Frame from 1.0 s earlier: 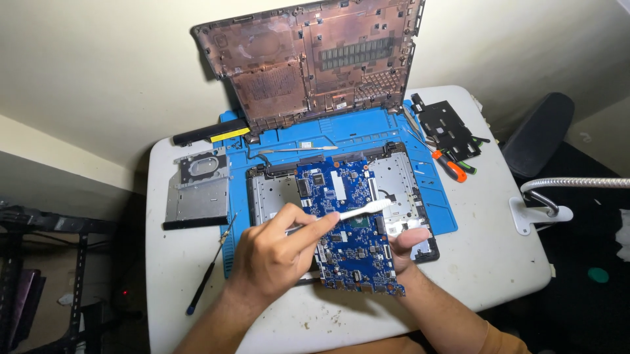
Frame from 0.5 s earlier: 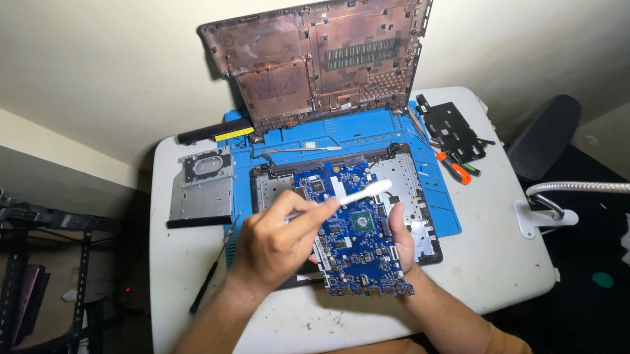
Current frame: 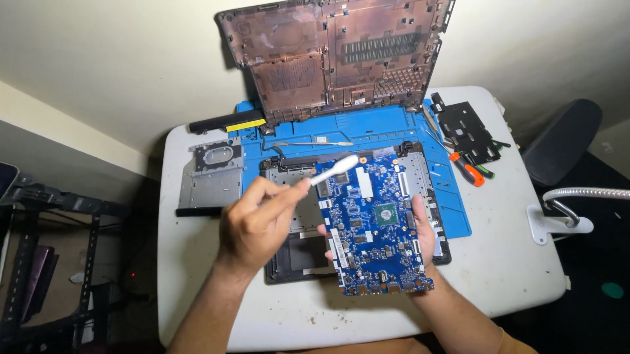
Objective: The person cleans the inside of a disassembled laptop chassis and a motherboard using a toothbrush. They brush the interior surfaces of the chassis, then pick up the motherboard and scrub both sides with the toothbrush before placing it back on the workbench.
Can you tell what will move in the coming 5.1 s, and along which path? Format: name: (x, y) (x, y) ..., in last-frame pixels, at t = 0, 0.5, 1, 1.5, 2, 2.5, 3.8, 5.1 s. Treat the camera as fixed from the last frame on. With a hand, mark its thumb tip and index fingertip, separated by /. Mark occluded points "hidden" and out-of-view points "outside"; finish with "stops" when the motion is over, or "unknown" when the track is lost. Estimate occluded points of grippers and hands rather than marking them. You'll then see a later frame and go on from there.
white and black toothbrush: (317, 179) (333, 233) (361, 262) (363, 265) (322, 230) (305, 203) (303, 195) (226, 199)
blue laptop motherboard: (372, 224) (391, 205) (397, 196) (404, 198) (387, 219) (375, 237) (368, 243) (418, 225)
left hand: (292, 192)/(312, 188) (306, 240)/(322, 234) (331, 265)/(354, 259) (332, 270)/(355, 263) (304, 242)/(311, 234) (281, 215)/(293, 209) (282, 204)/(292, 202) (221, 219)/(219, 205)
right hand: (415, 194)/(349, 191) (442, 181)/(370, 162) (450, 178)/(370, 160) (455, 181)/(380, 157) (437, 191)/(366, 174) (422, 206)/(346, 200) (408, 208)/(335, 215) (468, 199)/(406, 170)

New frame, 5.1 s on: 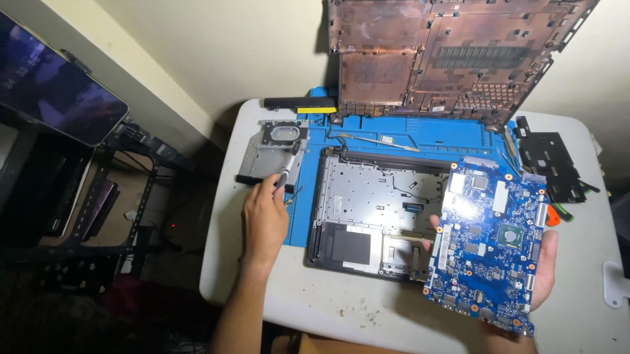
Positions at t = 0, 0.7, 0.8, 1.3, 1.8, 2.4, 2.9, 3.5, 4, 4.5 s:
white and black toothbrush: (285, 174) (313, 181) (316, 178) (316, 186) stops
blue laptop motherboard: (488, 244) (471, 243) (457, 253) (405, 255) (403, 241) (409, 249) (433, 254) (418, 261) (352, 242) (368, 241)
left hand: (279, 191)/(280, 178) (314, 194)/(311, 178) (324, 193)/(318, 180) (339, 226)/(350, 229) (341, 222)/(351, 224) (344, 241)/(347, 226) (376, 262)/(374, 236) (358, 253)/(362, 240) (298, 240)/(299, 225) (313, 237)/(315, 223)
right hand: (555, 230)/(488, 185) (533, 221)/(454, 193) (528, 220)/(430, 205) (497, 225)/(404, 225) (467, 250)/(443, 234) (470, 256)/(449, 245) (495, 263)/(473, 249) (484, 273)/(474, 254) (478, 236)/(486, 217) (468, 214)/(469, 212)

